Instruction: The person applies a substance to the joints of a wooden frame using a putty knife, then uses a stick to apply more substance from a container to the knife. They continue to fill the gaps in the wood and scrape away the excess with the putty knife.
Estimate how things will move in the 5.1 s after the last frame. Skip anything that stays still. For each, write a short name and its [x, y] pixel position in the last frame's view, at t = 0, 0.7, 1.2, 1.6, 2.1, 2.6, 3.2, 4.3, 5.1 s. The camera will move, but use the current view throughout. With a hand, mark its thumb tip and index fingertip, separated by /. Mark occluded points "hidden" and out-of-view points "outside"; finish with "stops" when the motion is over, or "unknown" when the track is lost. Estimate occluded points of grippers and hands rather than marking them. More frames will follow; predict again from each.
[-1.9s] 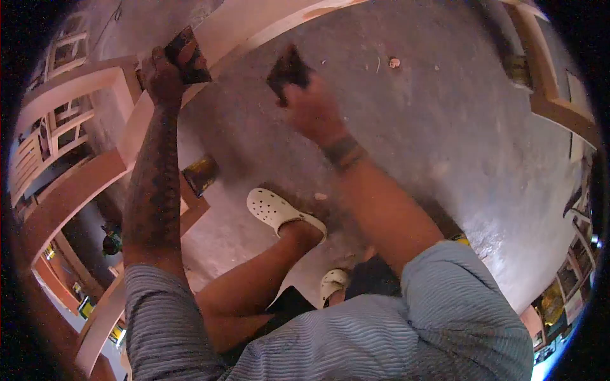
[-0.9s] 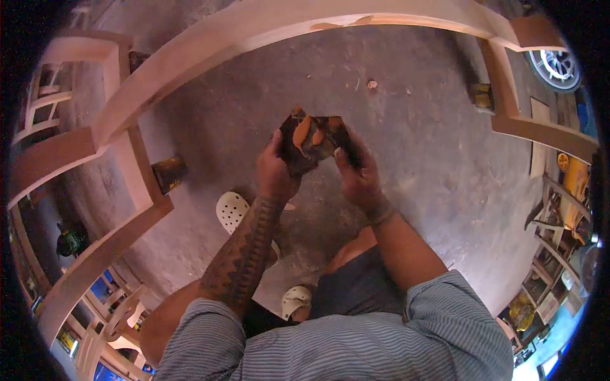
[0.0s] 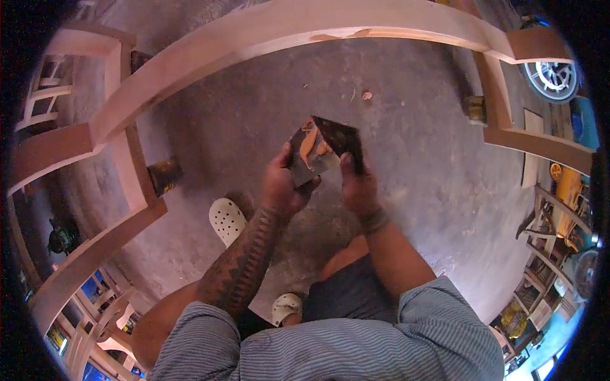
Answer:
metal scraper blade loaded with orange putty: [311, 150] [170, 41] [169, 38] [171, 36] [169, 39] [170, 38] [171, 37] [172, 36] [316, 185]
dark flat putty knife blade: [340, 140] [398, 46] [257, 62] [375, 53] [250, 81] [361, 40] [311, 54] [300, 64] [307, 130]
left hand: [285, 143]/[306, 138] [171, 53]/[162, 40] [146, 40]/[163, 24] [148, 39]/[167, 19] [146, 40]/[163, 24] [163, 44]/[156, 34] [160, 49]/[157, 39] [168, 47]/[155, 38] [293, 167]/[309, 153]
right hand: [340, 155]/[337, 140] [385, 54]/[400, 32] [252, 72]/[269, 46] [360, 57]/[379, 43] [256, 85]/[268, 63] [359, 40]/[368, 29] [313, 49]/[312, 47] [296, 72]/[306, 56] [347, 133]/[305, 141]

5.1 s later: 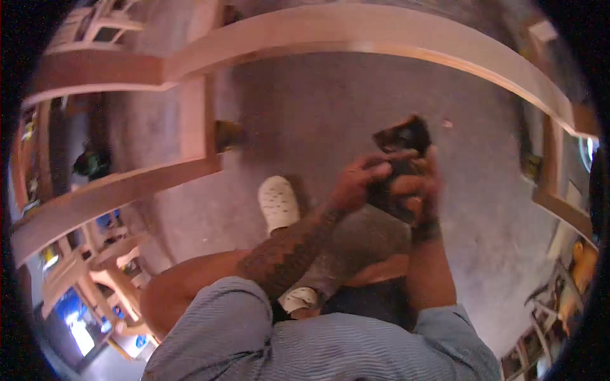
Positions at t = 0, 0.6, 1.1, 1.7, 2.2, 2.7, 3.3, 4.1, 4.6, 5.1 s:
metal scraper blade loaded with orange putty: [397, 190] [392, 177] [434, 147] [462, 134] [499, 56] [394, 196] [381, 204] [377, 210] [387, 226] [411, 208]
dark flat putty knife blade: [403, 137] [391, 123] [375, 127] [364, 135] [247, 102] [214, 84] [210, 80] [202, 87] [233, 75] [331, 94]
left hand: [384, 166]/[399, 159] [374, 156]/[387, 142] [365, 139]/[358, 136] [344, 123]/[356, 115] [243, 103]/[244, 98] [211, 85]/[209, 85] [208, 76]/[203, 74] [212, 89]/[209, 89] [247, 75]/[229, 74] [333, 102]/[328, 88]
right hand: [436, 153]/[399, 147] [422, 192]/[409, 162] [422, 166]/[423, 147] [454, 154]/[459, 139] [491, 95]/[491, 80] [400, 211]/[398, 194] [386, 218]/[384, 204] [382, 226]/[382, 214] [391, 239]/[389, 225] [412, 219]/[414, 207]

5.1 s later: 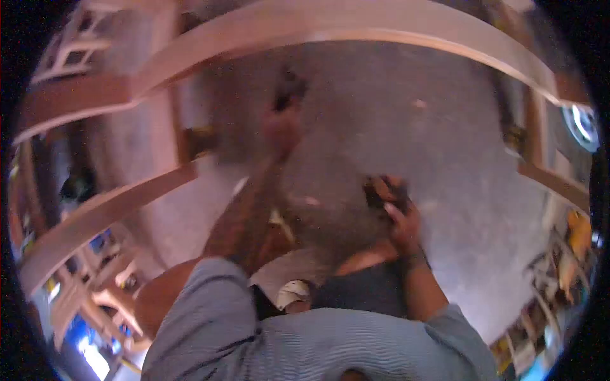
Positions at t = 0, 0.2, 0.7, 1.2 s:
metal scraper blade loaded with orange putty: [386, 193] [418, 162] [415, 151] [389, 143]
dark flat putty knife blade: [289, 89] [332, 132] [369, 147] [364, 146]
left hand: [292, 97]/[286, 83] [324, 137]/[333, 130] [358, 148]/[371, 147] [362, 152]/[366, 142]
right hand: [388, 204]/[389, 192] [418, 179]/[417, 166] [416, 171]/[415, 154] [407, 169]/[399, 148]

